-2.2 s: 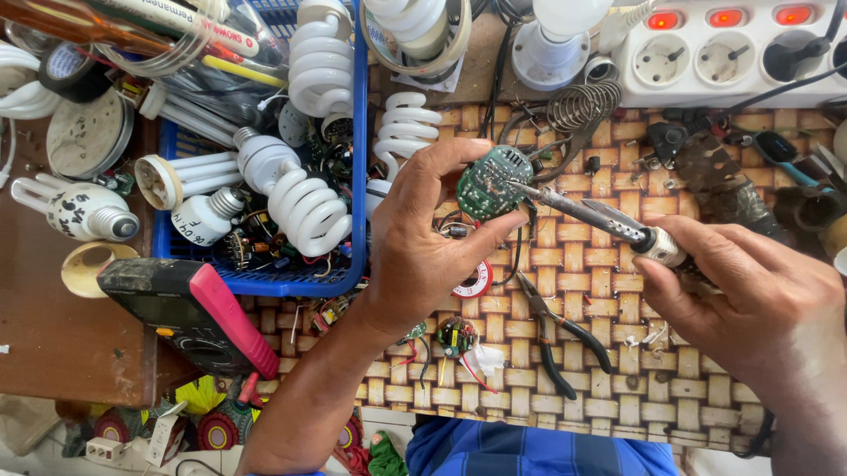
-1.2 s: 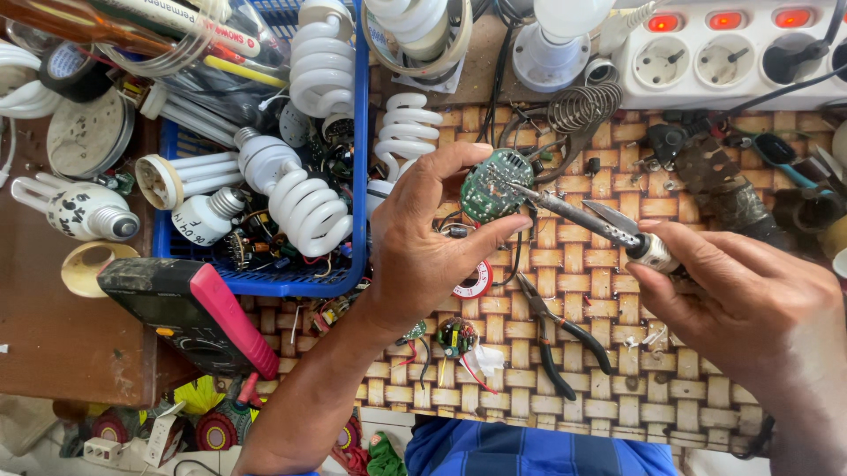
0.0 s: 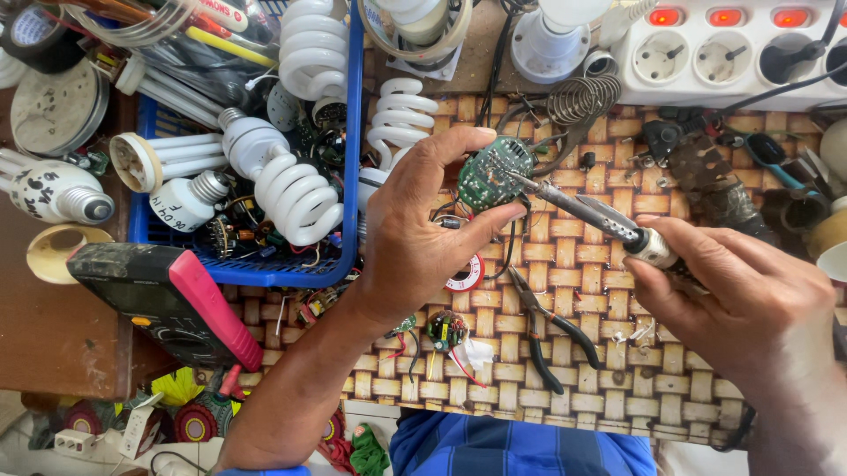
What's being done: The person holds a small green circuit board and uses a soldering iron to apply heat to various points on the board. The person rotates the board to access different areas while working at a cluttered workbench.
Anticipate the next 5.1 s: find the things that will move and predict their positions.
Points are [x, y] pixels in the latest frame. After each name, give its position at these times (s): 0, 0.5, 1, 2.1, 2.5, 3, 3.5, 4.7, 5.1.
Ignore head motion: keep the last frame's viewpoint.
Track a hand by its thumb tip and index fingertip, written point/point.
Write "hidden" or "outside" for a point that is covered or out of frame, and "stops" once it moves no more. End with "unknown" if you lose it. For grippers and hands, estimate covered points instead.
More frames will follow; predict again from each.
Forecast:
left hand: [519, 206]/[486, 141] [524, 213]/[490, 143] [523, 214]/[490, 143] [530, 227]/[488, 138] [526, 215]/[488, 128] [525, 222]/[491, 130] stops

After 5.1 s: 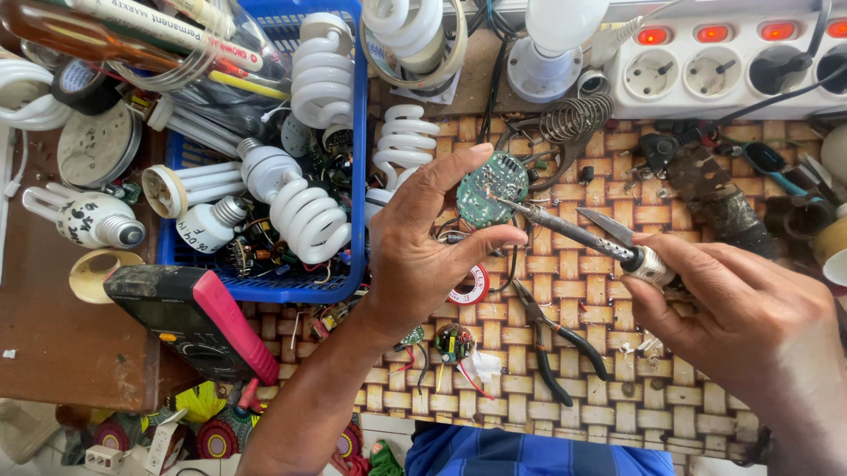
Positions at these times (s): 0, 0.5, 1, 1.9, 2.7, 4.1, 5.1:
small green circuit board: [492, 190] [493, 191] [489, 188] [482, 197] [465, 219] [485, 227] [490, 223]
soldering iron: [625, 257] [626, 257] [641, 250] [645, 241] [585, 201] [560, 233] [549, 227]
left hand: [524, 238]/[481, 156] [521, 240]/[479, 158] [520, 237]/[483, 150] [500, 229]/[469, 165] [479, 252]/[454, 193] [492, 249]/[465, 205] [498, 242]/[474, 197]
right hand: [633, 271]/[644, 243] [631, 271]/[647, 242] [646, 266]/[656, 234] [629, 268]/[646, 244] [540, 231]/[555, 227] [507, 253]/[518, 252] [506, 258]/[521, 261]

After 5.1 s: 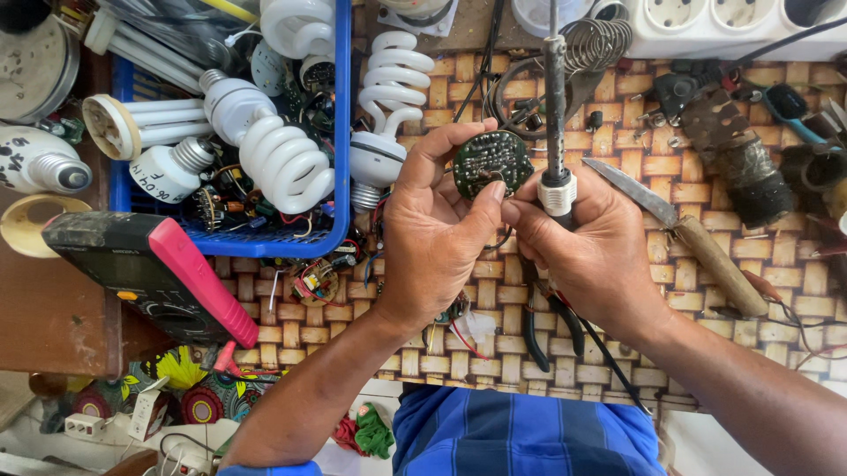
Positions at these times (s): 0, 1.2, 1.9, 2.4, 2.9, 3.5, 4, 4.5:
small green circuit board: [492, 164] [490, 163] [506, 168] [501, 168] [498, 174] [461, 158] [446, 152] [443, 151]
soldering iron: [556, 172] [568, 186] [584, 183] [576, 183] [567, 183] [596, 196] [605, 189] [600, 188]
left hand: [501, 187]/[476, 132] [501, 189]/[501, 188] [527, 203]/[496, 130] [517, 198]/[497, 131] [509, 197]/[500, 137] [471, 183]/[461, 124] [452, 175]/[446, 117] [450, 178]/[442, 116]
right hand: [507, 207]/[523, 210] [523, 207]/[523, 213] [533, 204]/[535, 220] [520, 210]/[526, 215] [516, 212]/[524, 218] [600, 225]/[599, 174] [604, 202]/[618, 167] [599, 200]/[617, 172]

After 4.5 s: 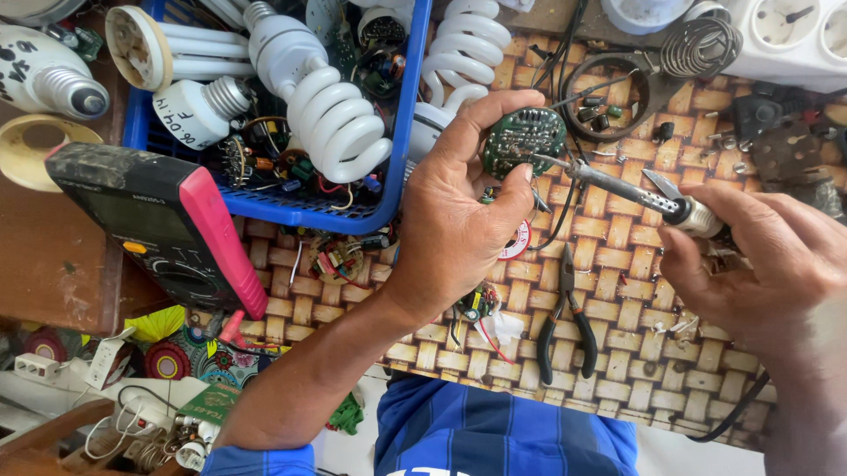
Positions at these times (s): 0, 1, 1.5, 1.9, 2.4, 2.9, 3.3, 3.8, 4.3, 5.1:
small green circuit board: [524, 143] [519, 146] [534, 144] [575, 133] [630, 110] [623, 107] [610, 116] [603, 120] [598, 117] [582, 107]
soldering iron: [670, 208] [658, 206] [691, 200] [735, 195] [771, 189] [764, 189] [749, 195] [748, 196] [766, 199] [756, 189]
left hand: [522, 173]/[535, 104] [517, 172]/[531, 108] [527, 171]/[548, 106] [564, 178]/[592, 76] [619, 173]/[650, 52] [619, 170]/[627, 60] [612, 180]/[610, 67] [611, 179]/[593, 76] [608, 173]/[588, 71] [593, 161]/[571, 64]
right hand: [667, 220]/[693, 194] [653, 213]/[678, 188] [678, 214]/[721, 180] [726, 211]/[770, 168] [760, 199]/[809, 162] [753, 200]/[799, 163] [736, 212]/[782, 168] [739, 209]/[784, 168] [749, 216]/[806, 164] [743, 210]/[784, 164]

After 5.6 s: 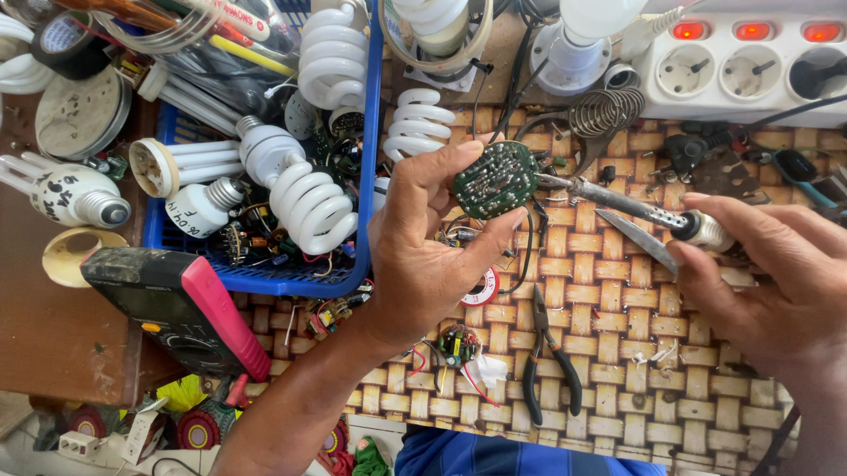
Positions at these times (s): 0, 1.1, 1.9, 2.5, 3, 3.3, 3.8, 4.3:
soldering iron: [679, 223] [675, 224] [698, 220] [684, 220] [685, 221] [686, 222] [689, 220] [695, 219]
left hand: [518, 220]/[473, 155] [514, 215]/[474, 158] [513, 216]/[482, 154] [519, 221]/[489, 153] [519, 223]/[491, 150] [518, 219]/[490, 147] stops

